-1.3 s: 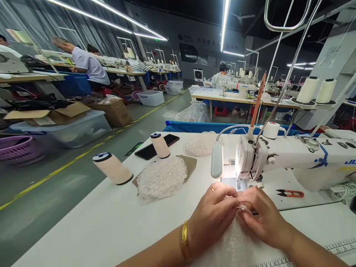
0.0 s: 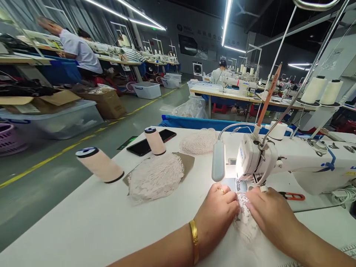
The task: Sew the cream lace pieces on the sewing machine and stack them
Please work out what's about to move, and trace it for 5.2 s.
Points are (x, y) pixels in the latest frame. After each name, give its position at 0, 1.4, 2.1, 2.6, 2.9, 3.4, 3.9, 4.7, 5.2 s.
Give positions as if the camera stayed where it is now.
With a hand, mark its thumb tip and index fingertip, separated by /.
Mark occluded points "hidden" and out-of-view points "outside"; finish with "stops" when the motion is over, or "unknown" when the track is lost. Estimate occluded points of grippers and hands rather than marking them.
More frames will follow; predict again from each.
cream lace piece: (245, 219) (246, 209) (245, 207) (241, 189) (242, 189) (243, 196) (242, 194) (241, 191) (240, 188)
left hand: (236, 202)/(234, 214) (236, 204)/(236, 204) (235, 201)/(236, 204) (231, 198)/(239, 199) (237, 196)/(238, 198) (238, 207)/(240, 214) (235, 203)/(238, 208) (234, 201)/(239, 204) (233, 192)/(234, 200)
right hand: (249, 203)/(249, 210) (250, 197)/(240, 197) (251, 196)/(241, 196) (250, 194)/(247, 198) (249, 191)/(246, 197) (243, 216)/(245, 218) (245, 210)/(243, 210) (246, 202)/(246, 208) (246, 198)/(239, 191)

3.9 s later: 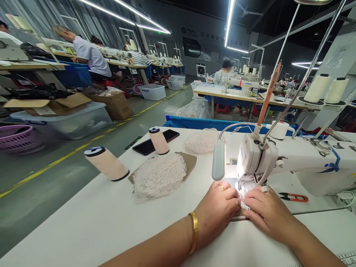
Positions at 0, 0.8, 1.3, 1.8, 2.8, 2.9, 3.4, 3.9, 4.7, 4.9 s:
cream lace piece: (244, 194) (243, 191) (242, 188) (235, 177) (237, 190) (236, 190) (233, 191) (233, 190) (233, 188) (232, 188)
left hand: (237, 202)/(240, 208) (236, 201)/(241, 204) (235, 192)/(236, 200) (228, 181)/(232, 183) (230, 201)/(232, 209) (230, 200)/(232, 208) (231, 210)/(238, 217) (233, 207)/(238, 214) (234, 207)/(240, 212) (234, 205)/(240, 210)
right hand: (247, 210)/(245, 210) (248, 202)/(248, 208) (248, 198)/(241, 191) (250, 199)/(243, 188) (250, 201)/(242, 205) stops

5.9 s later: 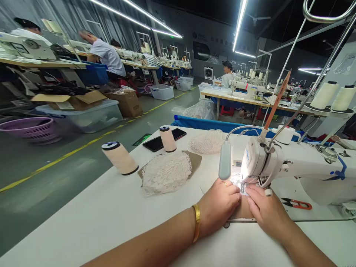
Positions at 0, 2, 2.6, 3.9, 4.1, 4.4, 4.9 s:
cream lace piece: (234, 182) hidden (209, 143) stops
cream lace piece: (166, 172) (166, 172) hidden (227, 215) (235, 235) (235, 236) (232, 237)
right hand: (253, 198)/(244, 191) (250, 197)/(243, 191) (250, 200)/(244, 193) (250, 204)/(243, 202) (246, 208)/(241, 206) (243, 215)/(239, 202) (248, 213)/(249, 218)

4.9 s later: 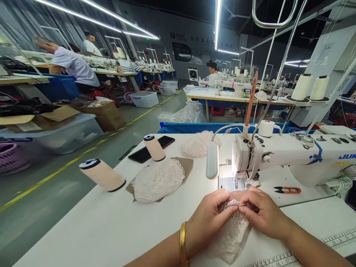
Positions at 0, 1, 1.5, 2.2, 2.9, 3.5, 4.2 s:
cream lace piece: (230, 231) (233, 235) (234, 230) (234, 229) (250, 256) (240, 227) (241, 226)
left hand: (237, 204)/(227, 215) (238, 206)/(251, 207) (240, 207)/(234, 214) (238, 203)/(239, 211) (243, 229)/(243, 245) (233, 201)/(236, 208) (232, 201)/(234, 210)
right hand: (242, 206)/(244, 211) (243, 206)/(243, 209) (244, 202)/(246, 209) (242, 207)/(241, 204) (247, 225)/(251, 232) (244, 193)/(242, 196) (246, 197)/(239, 203)

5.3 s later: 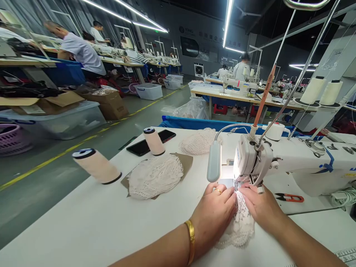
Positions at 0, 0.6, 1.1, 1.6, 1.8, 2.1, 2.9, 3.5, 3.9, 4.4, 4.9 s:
cream lace piece: (239, 220) (239, 219) (236, 208) (236, 197) (236, 193) (236, 193) (236, 196) (238, 199) (237, 192) (237, 190) (235, 192)
left hand: (232, 203)/(233, 206) (233, 201)/(235, 202) (226, 231)/(228, 228) (245, 207)/(239, 196) (226, 198)/(233, 204) (230, 197)/(235, 199) (239, 204)/(232, 214) (237, 216)/(234, 229) (235, 207)/(233, 220) (236, 199)/(233, 207) (236, 206)/(230, 217)
right hand: (249, 194)/(239, 195) (248, 193)/(238, 192) (242, 240)/(241, 225) (247, 196)/(244, 201) (245, 197)/(242, 203) (246, 196)/(241, 199) (247, 198)/(242, 201) (242, 213)/(247, 225) (246, 204)/(248, 217) (242, 204)/(241, 201) (249, 204)/(246, 215)

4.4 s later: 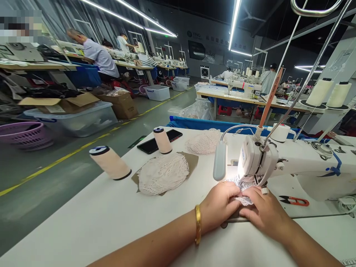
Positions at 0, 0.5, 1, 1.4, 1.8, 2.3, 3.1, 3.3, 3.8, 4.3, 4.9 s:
cream lace piece: (240, 190) (239, 192) (239, 188) (238, 190) (236, 186) (234, 182) (232, 175) (232, 175) (230, 178) (244, 212) (243, 211)
left hand: (239, 199)/(236, 207) (239, 206)/(233, 217) (232, 197)/(237, 207) (236, 213)/(237, 224) (235, 203)/(236, 214) (232, 203)/(240, 209) (235, 194)/(236, 202) (235, 194)/(236, 201) (237, 198)/(225, 198) (232, 201)/(235, 206) (236, 206)/(238, 211)
right hand: (245, 204)/(244, 201) (252, 205)/(249, 215) (252, 198)/(243, 200) (252, 209)/(248, 220) (253, 206)/(243, 208) (257, 204)/(245, 208) (257, 199)/(243, 195) (257, 198)/(242, 192) (257, 197)/(243, 192) (258, 204)/(250, 208) (256, 205)/(249, 210)

